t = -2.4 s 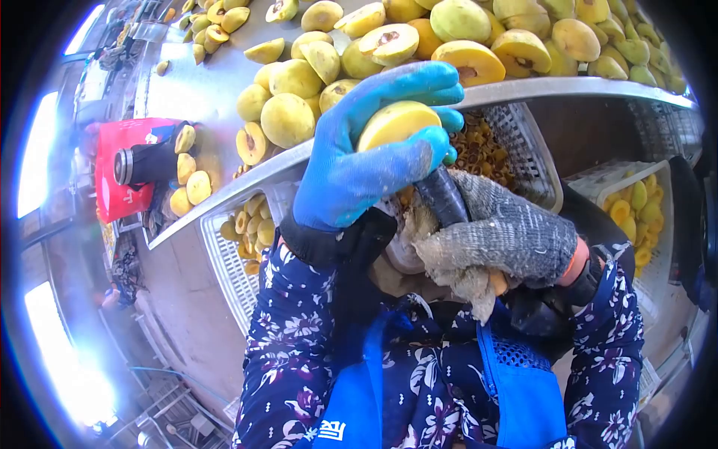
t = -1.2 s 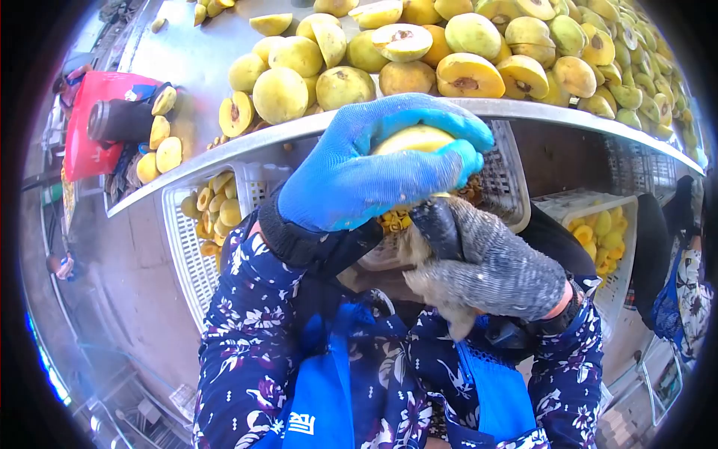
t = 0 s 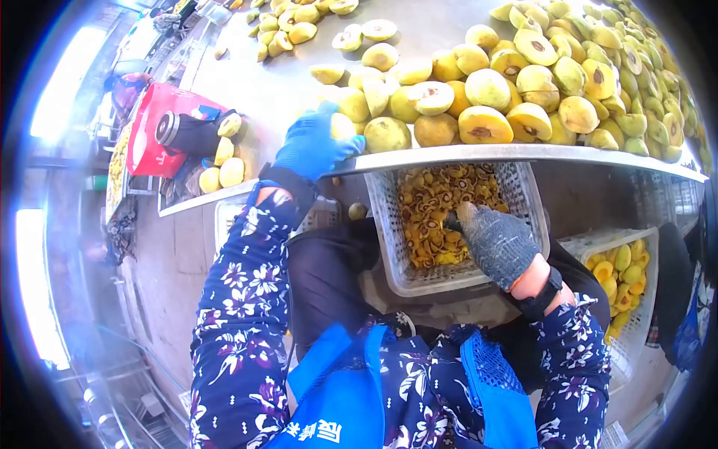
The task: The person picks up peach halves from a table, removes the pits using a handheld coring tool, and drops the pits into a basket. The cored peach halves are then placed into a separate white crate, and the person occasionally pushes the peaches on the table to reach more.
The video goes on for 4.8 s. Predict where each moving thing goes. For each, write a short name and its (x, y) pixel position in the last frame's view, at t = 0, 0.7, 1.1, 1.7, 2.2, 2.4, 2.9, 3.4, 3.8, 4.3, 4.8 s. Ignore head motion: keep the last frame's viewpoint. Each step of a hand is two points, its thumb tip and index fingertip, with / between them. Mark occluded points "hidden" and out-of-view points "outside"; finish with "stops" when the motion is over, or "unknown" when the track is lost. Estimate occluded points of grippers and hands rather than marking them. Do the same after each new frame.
black-handled coring tool: (453, 221) (446, 181) (442, 187) (448, 206) (438, 224) (435, 226) (443, 218) (440, 230) (451, 247) (457, 218) (465, 213)
large yellow peach half: (334, 127) (419, 163) (422, 173) (431, 177) (429, 191) (429, 193) (437, 178) (435, 182) (444, 196) (449, 183) (434, 190)
left hand: (354, 141)/(335, 112) (406, 121)/(437, 118) (416, 138)/(443, 132) (426, 141)/(459, 142) (437, 162)/(459, 162) (440, 165)/(462, 160) (439, 159)/(455, 142) (453, 184)/(467, 164) (462, 198)/(485, 177) (443, 143)/(471, 149) (436, 165)/(453, 156)
right hand: (471, 228)/(468, 218) (439, 201)/(448, 172) (438, 206)/(443, 188) (428, 231)/(439, 193) (421, 249)/(426, 212) (421, 258)/(419, 223) (419, 250)/(424, 224) (418, 260)/(428, 236) (452, 290)/(432, 287) (452, 231)/(451, 216) (477, 217)/(473, 200)

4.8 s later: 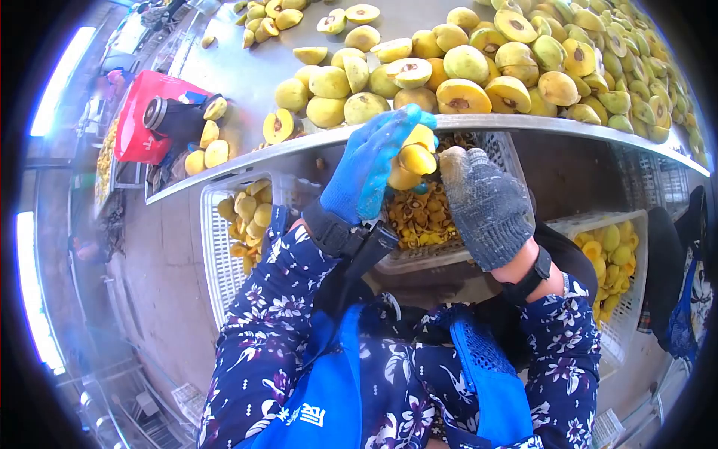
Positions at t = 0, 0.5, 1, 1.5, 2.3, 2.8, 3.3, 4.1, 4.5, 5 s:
black-handled coring tool: (444, 180) (412, 185) (441, 165) (420, 204) (439, 192) (455, 214) (475, 169) (396, 162) (418, 150) (413, 155)
large yellow peach half: (411, 155) (385, 173) (374, 163) (405, 161) (418, 145) (434, 156) hidden hidden hidden hidden
yellow peach half: (278, 126) (278, 126) (278, 126) (278, 126) (278, 126) (278, 126) (278, 126) (329, 113) (390, 121) (396, 128)
left hand: (410, 127)/(429, 122) (391, 141)/(397, 137) (363, 126)/(383, 131) (381, 118)/(416, 119) (377, 101)/(425, 97) (390, 107)/(448, 114) (227, 183)/(219, 169) (325, 109)/(324, 90) (357, 90)/(381, 88) (373, 92)/(403, 91)
right hand: (457, 184)/(452, 167) (423, 179)/(424, 177) (460, 174)/(457, 167) (397, 238)/(397, 230) (415, 225)/(404, 228) (462, 277)/(427, 266) (456, 180)/(448, 177) (369, 190)/(377, 163) (402, 171)/(417, 144) (406, 170)/(417, 158)

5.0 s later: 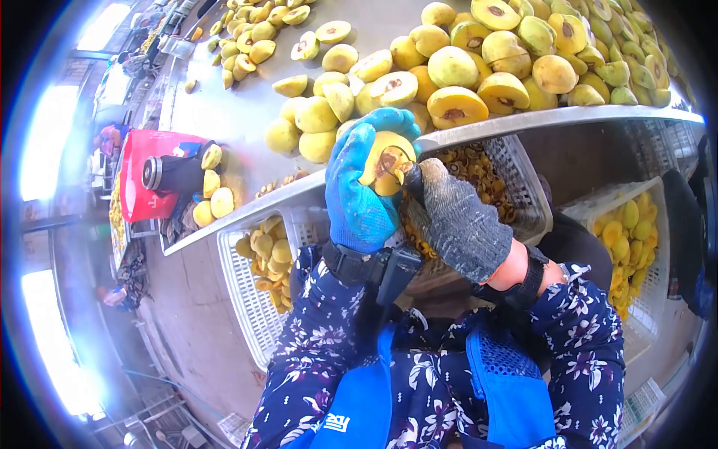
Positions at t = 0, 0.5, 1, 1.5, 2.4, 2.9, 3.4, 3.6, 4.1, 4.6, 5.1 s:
black-handled coring tool: (413, 182) (408, 208) (415, 233) (421, 227) (436, 226) (425, 200) (423, 172) (421, 174) (414, 186) (410, 193) (417, 211)
yellow peach half: (388, 163) (389, 181) (403, 202) (393, 186) hidden hidden hidden hidden hidden hidden hidden
yellow-green peach half: (315, 114) (315, 114) (315, 114) (315, 114) (323, 107) (309, 119) (385, 150) (392, 155) (390, 163) (387, 170) (399, 179)
left hand: (357, 129)/(388, 119) (362, 145)/(391, 138) (396, 164)/(416, 171) (357, 136)/(413, 146) (336, 126)/(330, 84) (274, 122)/(296, 92) (349, 121)/(383, 100) (355, 123)/(388, 103) (357, 135)/(389, 110) (347, 143)/(383, 112) (376, 148)/(409, 131)
right hand: (408, 200)/(418, 184) (399, 229)/(410, 205) (405, 272)/(402, 250) (421, 242)/(416, 222) (456, 226)/(455, 222) (410, 233)/(418, 193) (412, 195)/(420, 165) (416, 196)/(423, 172) (404, 211)/(410, 181) (401, 216)/(406, 186) (405, 246)/(411, 214)

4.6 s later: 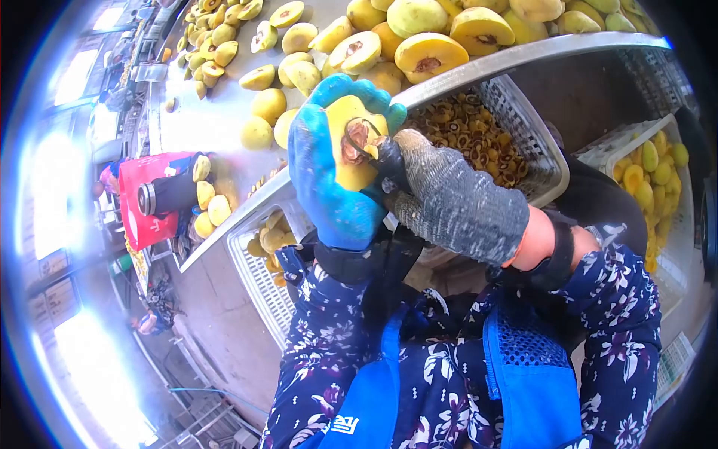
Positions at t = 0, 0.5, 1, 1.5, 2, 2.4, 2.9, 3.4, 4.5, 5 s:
black-handled coring tool: (389, 164) (401, 183) (404, 203) (414, 227) (425, 193) (451, 185) (431, 192) (402, 154) (396, 162) (393, 178)
yellow-green peach half: (355, 143) (366, 153) (374, 156) (397, 177) (349, 155) hidden hidden hidden hidden hidden
yellow peach half: (286, 128) (286, 128) (286, 128) (286, 128) (286, 128) (286, 128) (296, 122) (322, 124) (350, 132) (350, 140)
left hand: (292, 125)/(334, 80) (323, 122)/(365, 92) (354, 139)/(387, 101) (393, 155)/(433, 144) (311, 104)/(372, 88) (231, 220)/(211, 210) (304, 133)/(298, 105) (268, 111)/(314, 81) (288, 115)/(336, 73) (290, 123)/(348, 77)
right hand: (383, 192)/(383, 157) (391, 226)/(396, 188) (395, 251)/(400, 225) (413, 289)/(410, 273) (431, 203)/(428, 188) (476, 181)/(471, 178) (455, 193)/(450, 185) (389, 198)/(398, 150) (391, 181)/(398, 157) (382, 216)/(385, 178)

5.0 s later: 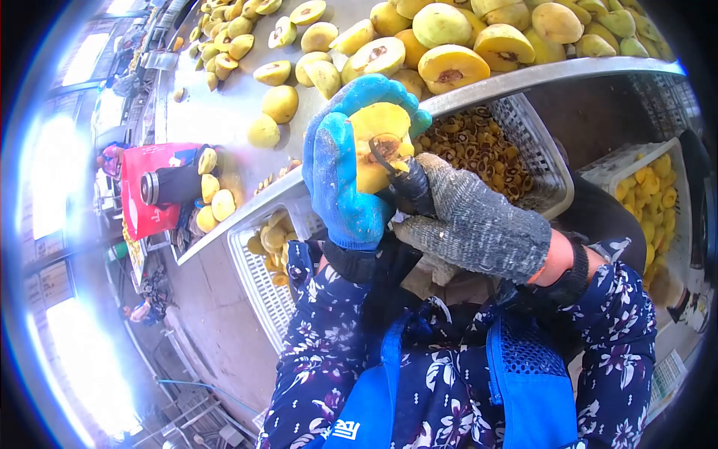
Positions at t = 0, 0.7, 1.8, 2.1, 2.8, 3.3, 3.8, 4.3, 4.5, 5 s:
black-handled coring tool: (412, 186) (420, 204) (448, 186) (405, 161) (411, 152) (412, 176) (415, 201) (414, 220) (415, 218) (424, 173)
yellow-green peach half: (324, 77) (324, 77) (319, 78) (306, 112) (380, 123) (385, 142) (401, 163) (399, 173) (398, 167) (398, 150)
left hand: (321, 123)/(378, 82) (324, 105)/(407, 87) (308, 89)/(326, 60) (306, 110)/(308, 81) (321, 92)/(370, 66) (332, 106)/(383, 87) (387, 124)/(418, 121) (375, 132)/(423, 129) (359, 116)/(427, 122) (358, 100)/(412, 104)
right hand: (399, 223)/(403, 186) (426, 268)/(412, 257) (467, 193)/(462, 183) (393, 200)/(395, 150) (404, 164)/(415, 147) (400, 197)/(410, 165) (404, 228)/(400, 184) (420, 275)/(403, 271) (414, 272)/(398, 268) (451, 199)/(440, 163)

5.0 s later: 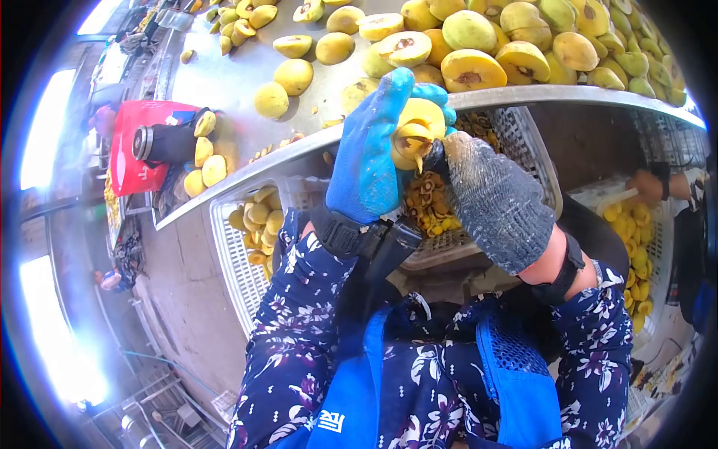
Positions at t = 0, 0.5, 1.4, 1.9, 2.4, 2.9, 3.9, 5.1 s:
black-handled coring tool: (436, 159) (429, 171) (450, 168) (448, 158) (459, 146) (463, 126) (424, 147) (414, 174)
yellow-green peach half: (417, 132) (401, 148) (449, 143) (352, 147) hidden hidden hidden hidden
speckled greenish peach half: (361, 94) (361, 94) (361, 94) (361, 94) (369, 93) (320, 84) (408, 125) (413, 138)
left hand: (391, 77)/(436, 94) (371, 92)/(416, 106) (432, 92)/(459, 99) (357, 133)/(356, 108) (384, 97)/(356, 77) (285, 71)/(317, 63) (380, 97)/(394, 83) (390, 118)/(399, 95)
right hand: (458, 188)/(453, 153) (438, 194)/(437, 170) (454, 187)/(462, 170) (467, 164)/(472, 157) (490, 153)/(484, 148) (473, 141)/(468, 122) (417, 171)/(427, 146) (399, 207)/(402, 184)

